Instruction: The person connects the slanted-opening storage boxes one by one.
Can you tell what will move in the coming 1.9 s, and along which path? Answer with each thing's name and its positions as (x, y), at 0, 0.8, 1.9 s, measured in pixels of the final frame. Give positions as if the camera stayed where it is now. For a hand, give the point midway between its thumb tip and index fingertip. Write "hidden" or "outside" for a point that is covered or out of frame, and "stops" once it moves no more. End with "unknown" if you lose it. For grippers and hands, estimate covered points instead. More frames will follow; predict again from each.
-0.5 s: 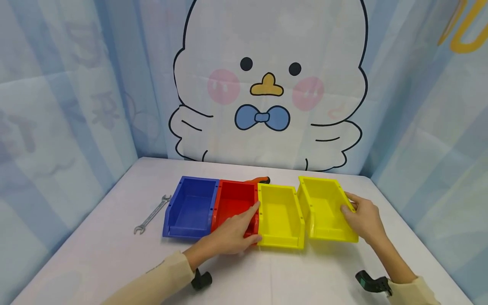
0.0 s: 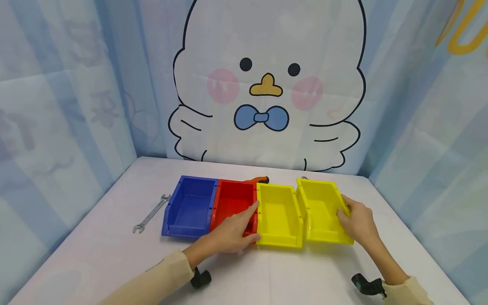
right hand: (341, 202) (304, 186) (300, 195)

